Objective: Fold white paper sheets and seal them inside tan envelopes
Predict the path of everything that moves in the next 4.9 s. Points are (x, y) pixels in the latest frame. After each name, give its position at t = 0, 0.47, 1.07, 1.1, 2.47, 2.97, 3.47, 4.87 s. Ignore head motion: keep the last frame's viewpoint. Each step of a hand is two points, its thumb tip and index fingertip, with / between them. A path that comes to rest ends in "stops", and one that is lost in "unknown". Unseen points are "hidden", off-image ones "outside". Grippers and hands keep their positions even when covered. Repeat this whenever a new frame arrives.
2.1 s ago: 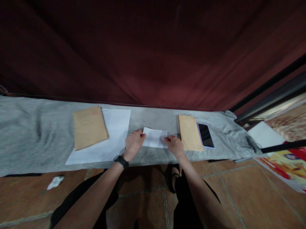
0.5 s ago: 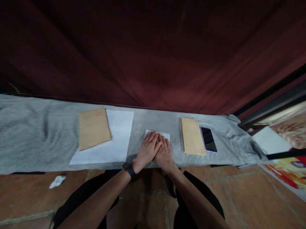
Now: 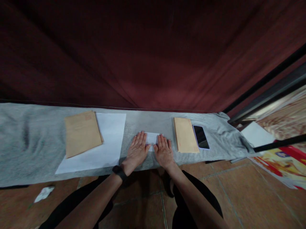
left hand: (149, 145)/(146, 135) (147, 145)/(144, 135) (144, 146)/(143, 135) (144, 146)/(143, 135) (144, 153)/(145, 141) (146, 145)/(145, 137) (147, 146)/(151, 136) (144, 144)/(142, 134)
right hand: (155, 146)/(158, 137) (159, 147)/(161, 137) (150, 145)/(152, 136) (151, 145)/(153, 135) (148, 155)/(149, 143) (156, 150)/(156, 144) (148, 142)/(149, 134) (148, 146)/(152, 136)

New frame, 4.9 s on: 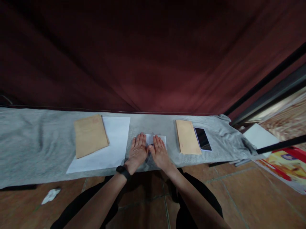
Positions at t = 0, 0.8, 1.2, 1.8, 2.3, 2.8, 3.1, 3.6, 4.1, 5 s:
left hand: (148, 146)/(145, 137) (154, 147)/(150, 137) (156, 150)/(156, 140) (152, 150)/(155, 140) (151, 147)/(149, 137) (153, 147)/(151, 137) (155, 148)/(151, 137) (149, 148)/(152, 137) (149, 147)/(148, 136) (157, 161)/(155, 147)
right hand: (151, 147)/(155, 138) (158, 147)/(164, 138) (161, 148)/(165, 139) (152, 148)/(155, 139) (155, 147)/(161, 138) (157, 148)/(165, 138) (158, 148)/(167, 139) (150, 148)/(153, 138) (156, 148)/(161, 138) (162, 149)/(165, 140)

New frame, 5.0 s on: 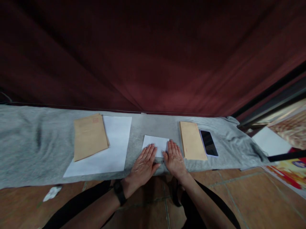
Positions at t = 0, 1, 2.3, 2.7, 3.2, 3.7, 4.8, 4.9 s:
left hand: (159, 165)/(157, 150) (152, 153)/(150, 141) (160, 157)/(157, 144) (158, 158)/(150, 142) (158, 156)/(151, 141) (156, 151)/(154, 142) (145, 149)/(143, 136) (146, 149)/(144, 137)
right hand: (164, 153)/(169, 142) (158, 162)/(161, 150) (162, 151)/(167, 141) (166, 150)/(169, 140) (169, 146)/(168, 147) (168, 139)/(168, 146) (169, 144)/(169, 149) (170, 143)/(169, 145)

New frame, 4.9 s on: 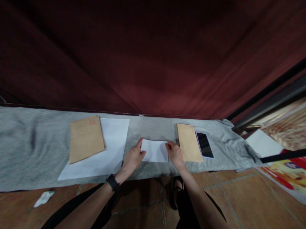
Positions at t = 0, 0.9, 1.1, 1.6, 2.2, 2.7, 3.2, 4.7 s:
left hand: (143, 152)/(141, 139) (143, 151)/(144, 140) (143, 152)/(143, 140) (163, 161)/(162, 148) (160, 156)/(163, 145) (156, 154)/(154, 142) (154, 152)/(151, 142) (158, 154)/(161, 145)
right hand: (166, 145)/(165, 147) (155, 156)/(160, 145) (159, 155)/(163, 145) (162, 157)/(160, 147) (164, 155)/(163, 146) stops

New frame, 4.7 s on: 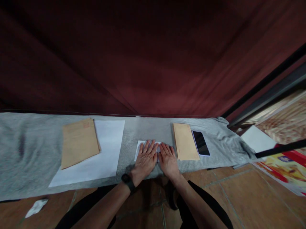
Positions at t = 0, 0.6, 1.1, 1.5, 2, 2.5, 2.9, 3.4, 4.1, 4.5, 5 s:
left hand: (155, 154)/(158, 145) (153, 153)/(153, 142) (154, 153)/(156, 143) (150, 153)/(147, 141) (144, 154)/(140, 142) (157, 163)/(152, 148) (155, 169)/(150, 152) (149, 166)/(149, 152) (152, 163)/(152, 151) (162, 175)/(163, 163) (163, 176)/(164, 164)
right hand: (160, 154)/(159, 146) (158, 154)/(159, 145) (158, 153)/(158, 144) (157, 154)/(160, 144) (157, 155)/(161, 144) (157, 155)/(161, 145) (158, 155)/(162, 144) (150, 165)/(152, 152) (158, 161)/(159, 150) (162, 161)/(158, 154) (158, 150)/(158, 141)

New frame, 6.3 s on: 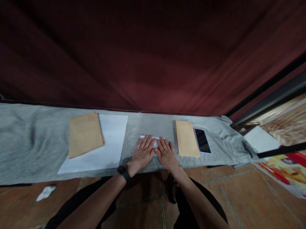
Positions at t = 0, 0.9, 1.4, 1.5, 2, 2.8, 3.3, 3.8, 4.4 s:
left hand: (152, 149)/(155, 140) (155, 154)/(150, 139) (154, 151)/(150, 139) (153, 151)/(149, 139) (152, 151)/(152, 140) (151, 151)/(149, 140) (150, 148)/(149, 137) (166, 165)/(168, 153) (163, 155)/(169, 148)
right hand: (156, 150)/(157, 141) (161, 152)/(162, 142) (156, 151)/(157, 141) (156, 151)/(157, 140) (154, 150)/(154, 140) (159, 150)/(162, 140) (159, 150)/(163, 140) (167, 145)/(163, 141) (163, 146)/(162, 140)

